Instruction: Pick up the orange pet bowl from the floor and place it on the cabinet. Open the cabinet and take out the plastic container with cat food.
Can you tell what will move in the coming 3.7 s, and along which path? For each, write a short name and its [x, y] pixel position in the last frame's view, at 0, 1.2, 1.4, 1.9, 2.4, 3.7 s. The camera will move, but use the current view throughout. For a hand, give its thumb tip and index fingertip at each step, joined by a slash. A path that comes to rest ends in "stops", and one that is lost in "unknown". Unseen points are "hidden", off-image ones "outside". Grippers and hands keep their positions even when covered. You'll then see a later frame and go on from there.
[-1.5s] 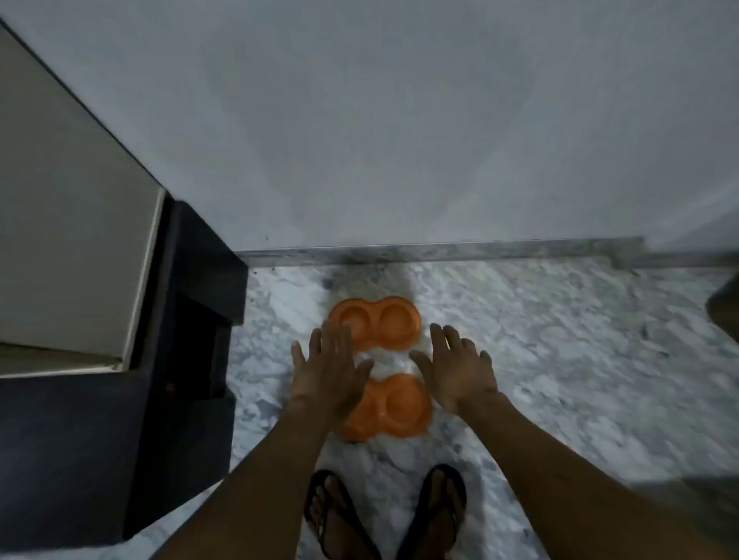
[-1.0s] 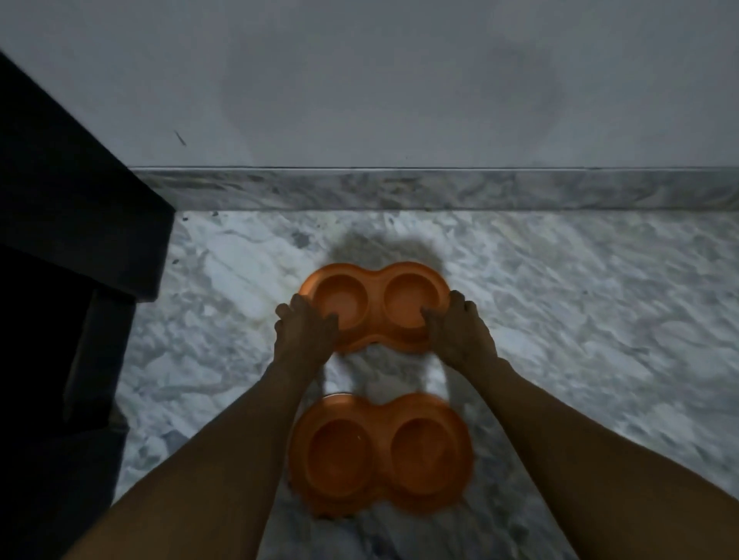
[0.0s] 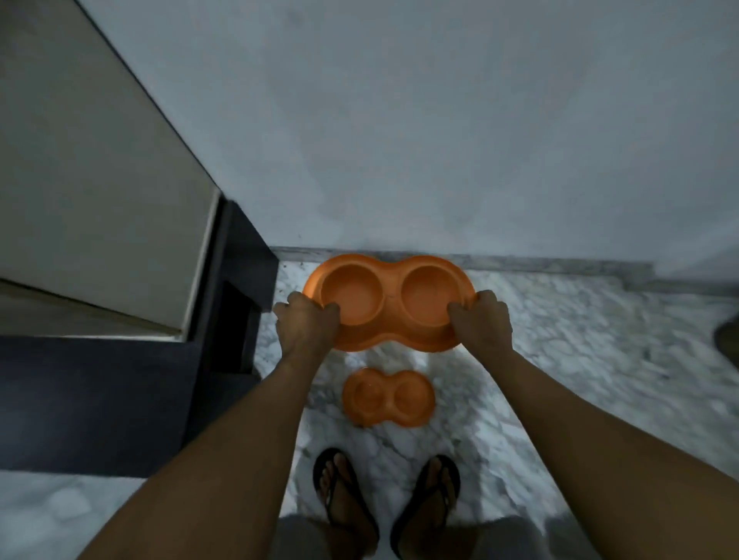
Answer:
orange double pet bowl: [389, 301] hidden hidden hidden hidden outside

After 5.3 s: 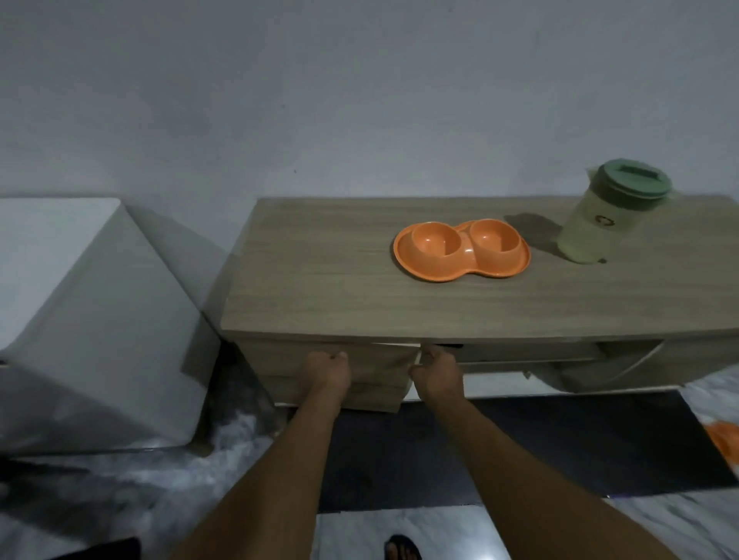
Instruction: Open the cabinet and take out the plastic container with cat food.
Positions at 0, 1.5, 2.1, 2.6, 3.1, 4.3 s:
wooden cabinet door: [335, 374] [210, 464] [199, 445] [198, 455] stops
clear plastic cat food container: hidden [328, 383] [328, 383] [328, 383] [328, 383] [336, 416]
blue-rimmed plastic lid with sticker: hidden [326, 375] [326, 375] [326, 375] [326, 375] [334, 407]
left hand: [343, 356]/[348, 362] [130, 557]/[139, 547] [170, 555]/[147, 490] [286, 474]/[281, 435] [293, 419]/[288, 399] [311, 424]/[313, 407]
right hand: [408, 368]/[415, 354] [216, 505]/[161, 468] [256, 516]/[229, 454] [354, 476]/[363, 437] [344, 409]/[357, 394] [358, 410]/[360, 417]

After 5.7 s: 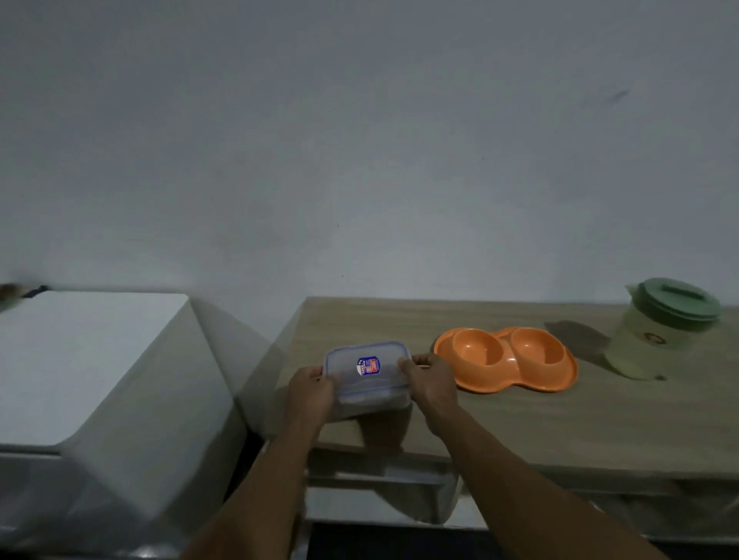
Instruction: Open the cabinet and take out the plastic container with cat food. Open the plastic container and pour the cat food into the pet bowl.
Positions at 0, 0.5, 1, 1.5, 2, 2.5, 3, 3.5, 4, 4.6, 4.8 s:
clear plastic cat food container: [369, 387] [354, 348] [354, 337] [353, 334] stops
blue-rimmed plastic lid with sticker: [368, 366] [353, 332] [353, 322] [352, 319] [348, 321] [351, 317] [352, 318] [351, 316] [352, 319] [349, 340] [350, 374]
left hand: [335, 378]/[344, 376] [329, 339]/[330, 344] [332, 332]/[325, 336] [332, 323]/[323, 324] [330, 330]/[325, 330] [331, 328]/[325, 323] [330, 328]/[325, 323] [331, 328]/[325, 324] [331, 323]/[317, 329] [304, 342]/[305, 348] [305, 382]/[303, 389]
right hand: [400, 357]/[404, 362] [377, 323]/[378, 336] [376, 319]/[383, 324] [366, 305]/[369, 307] [335, 286]/[348, 298] [350, 342]/[356, 328] [356, 343]/[372, 349] [361, 318]/[354, 318] [369, 318]/[391, 318] [388, 338]/[392, 348] [397, 374]/[396, 377]

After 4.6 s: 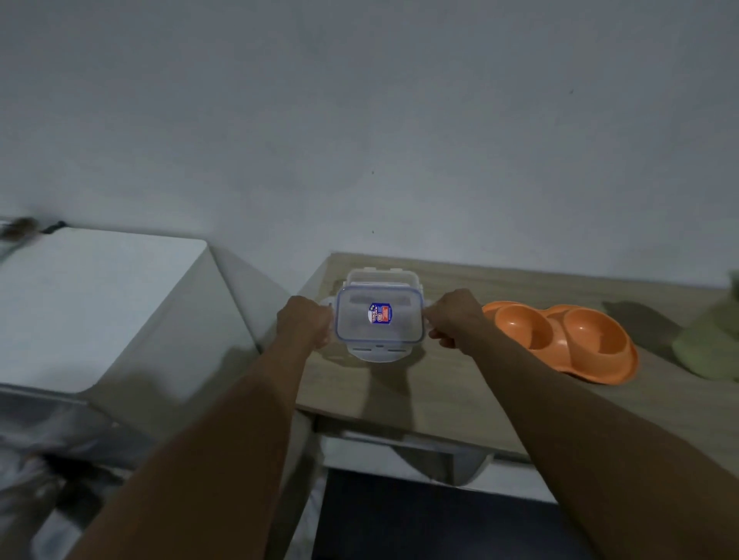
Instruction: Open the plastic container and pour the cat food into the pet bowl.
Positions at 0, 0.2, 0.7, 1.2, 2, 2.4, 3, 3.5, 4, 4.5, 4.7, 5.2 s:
clear plastic cat food container: [382, 293] [382, 293] [382, 293] [382, 293] [416, 279] [534, 270] [573, 302] [576, 295] [585, 289] [589, 289] [597, 293] [599, 295]
blue-rimmed plastic lid with sticker: [380, 314] [379, 352] [372, 378] stops
left hand: [329, 311]/[329, 318] [328, 355]/[326, 363] [324, 357]/[309, 368] [307, 326]/[308, 330] [388, 273]/[374, 281] [491, 276]/[488, 282] [513, 312]/[525, 311] [517, 363]/[493, 329] [511, 366]/[475, 329] stops
right hand: [424, 314]/[428, 325] [431, 354]/[430, 358] [422, 381]/[434, 392] [438, 331]/[433, 330] [446, 279]/[444, 292] [548, 259]/[542, 273] [600, 288]/[580, 300] [594, 286]/[590, 287] [596, 279]/[607, 279] [600, 282]/[612, 282] [602, 281]/[611, 283] [601, 283]/[619, 288]

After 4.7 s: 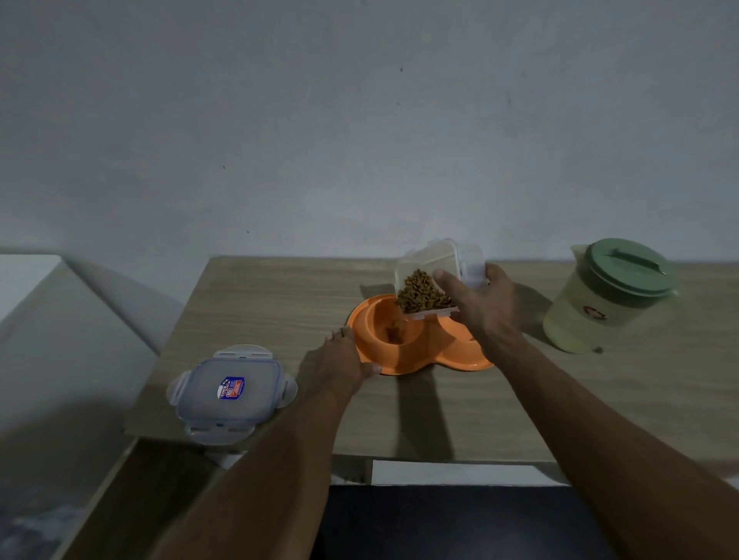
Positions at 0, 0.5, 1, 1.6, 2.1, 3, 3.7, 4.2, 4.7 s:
clear plastic cat food container: [438, 279] [440, 281] [442, 274] [446, 279] [443, 281] [446, 296] [364, 285] [286, 295] [261, 302]
left hand: [380, 365]/[348, 328] [379, 364]/[347, 328] [379, 365]/[346, 328] [378, 365]/[346, 330] [380, 365]/[347, 329] [362, 302]/[366, 322] [329, 280]/[333, 280] [240, 304]/[247, 298] [219, 312]/[228, 309]
right hand: [434, 267]/[456, 267] [437, 270]/[462, 272] [446, 266]/[465, 272] [442, 266]/[468, 271] [438, 263]/[468, 271] [474, 271]/[462, 297] [403, 279]/[400, 291] [318, 296]/[311, 304] [287, 302]/[276, 316]

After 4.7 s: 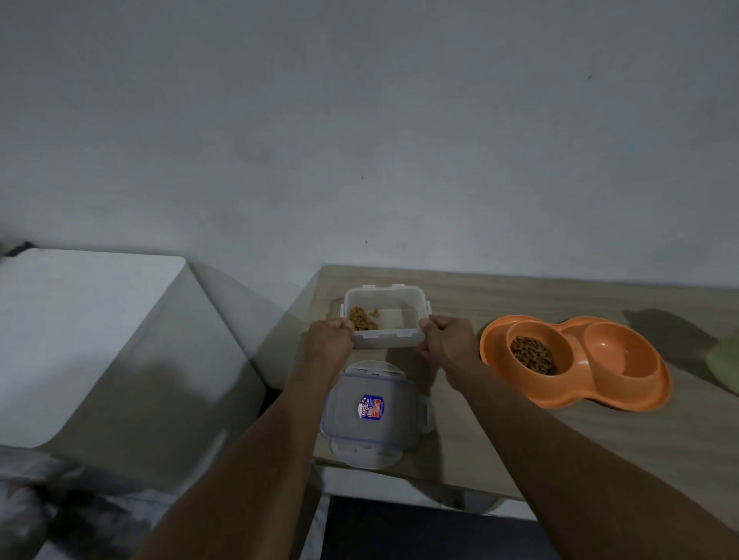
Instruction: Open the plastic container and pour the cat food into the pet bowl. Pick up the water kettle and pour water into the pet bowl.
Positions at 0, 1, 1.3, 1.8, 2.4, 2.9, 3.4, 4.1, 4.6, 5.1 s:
water pitcher with green lid: [726, 363] [726, 363] [726, 363] outside outside outside outside [738, 354] [726, 349] [732, 349]
left hand: [350, 325]/[355, 323] [492, 270]/[490, 270] [675, 269]/[683, 285] outside outside outside outside outside outside outside
right hand: [421, 320]/[414, 335] [635, 281]/[620, 316] outside outside outside outside outside outside outside outside

